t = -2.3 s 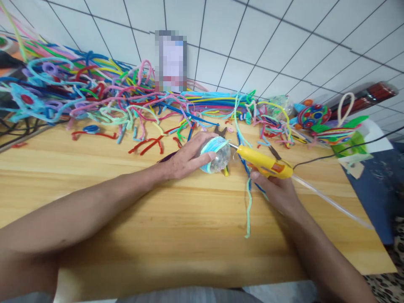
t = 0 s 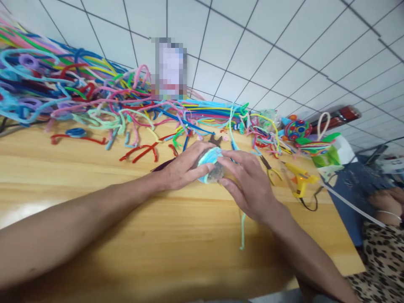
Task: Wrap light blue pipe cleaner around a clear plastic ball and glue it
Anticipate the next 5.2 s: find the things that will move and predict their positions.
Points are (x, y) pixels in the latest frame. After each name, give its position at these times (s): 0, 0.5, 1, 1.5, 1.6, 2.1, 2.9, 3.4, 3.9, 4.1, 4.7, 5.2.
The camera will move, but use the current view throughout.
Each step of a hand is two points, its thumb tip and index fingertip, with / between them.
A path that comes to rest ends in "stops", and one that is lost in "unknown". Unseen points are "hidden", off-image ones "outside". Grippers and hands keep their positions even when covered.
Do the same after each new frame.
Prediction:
right hand: (222, 179)/(215, 156) (218, 178)/(212, 161) (217, 178)/(214, 162) (211, 179)/(218, 160) (210, 179)/(219, 158) (209, 179)/(218, 159) (207, 177)/(221, 160) (206, 178)/(220, 161) (206, 178)/(219, 160) (206, 178)/(219, 161) (203, 180)/(217, 162) (201, 182)/(220, 161)

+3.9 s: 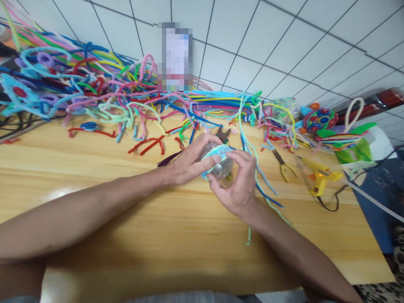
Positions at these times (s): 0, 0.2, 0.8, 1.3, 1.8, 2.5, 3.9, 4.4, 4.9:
right hand: (211, 172)/(225, 153) (211, 172)/(225, 153) (208, 173)/(223, 155) (206, 176)/(226, 154) (212, 175)/(231, 154) (216, 173)/(231, 154) (210, 176)/(226, 154) (210, 176)/(226, 154) (210, 181)/(228, 154)

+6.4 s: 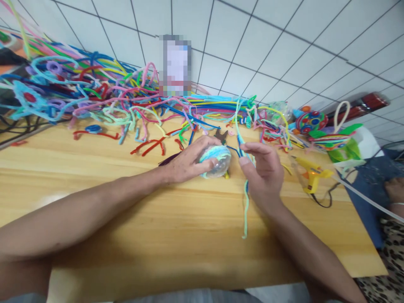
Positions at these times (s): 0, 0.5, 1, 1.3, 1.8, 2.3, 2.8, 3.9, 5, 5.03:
yellow hot glue gun: (314, 173) (316, 173) (328, 164) (257, 187) (248, 186) (248, 183) (247, 188) stops
right hand: (239, 159)/(244, 148) (312, 187)/(319, 189) (299, 168)/(298, 167) (259, 185)/(249, 174) (251, 183)/(241, 173) (249, 183)/(241, 171) (249, 185)/(241, 175) (247, 187)/(240, 177) stops

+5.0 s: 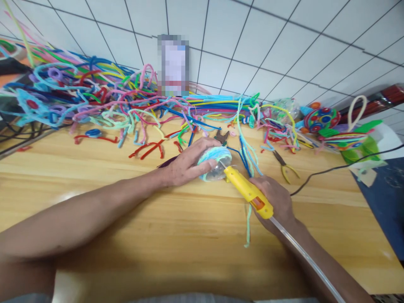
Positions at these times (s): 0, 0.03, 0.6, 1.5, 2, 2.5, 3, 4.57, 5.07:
yellow hot glue gun: (249, 192) (249, 192) (251, 190) (250, 192) (249, 189) (249, 189) (251, 189) (337, 179) (336, 179)
right hand: (249, 189)/(241, 183) (249, 189)/(241, 182) (249, 190)/(244, 184) (249, 189)/(244, 183) (250, 187)/(247, 184) (250, 187)/(247, 184) (250, 188)/(249, 183) (318, 181)/(323, 191) (297, 180)/(300, 178)

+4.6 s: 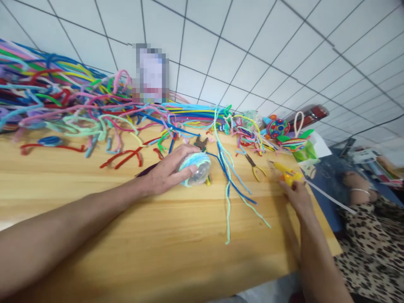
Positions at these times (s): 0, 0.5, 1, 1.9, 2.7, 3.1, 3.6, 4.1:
yellow-handled needle-nose pliers: (254, 167) (254, 167) (255, 168) (218, 189) (219, 191) stops
left hand: (196, 169)/(201, 154) (196, 174)/(202, 157) (197, 183)/(207, 162) stops
right hand: (278, 177)/(283, 185) (263, 177)/(266, 176) (254, 171)/(254, 170) (222, 192)/(220, 193) (221, 191)/(219, 194) (219, 192)/(217, 193) (222, 193)/(219, 192) (223, 194)/(219, 190)

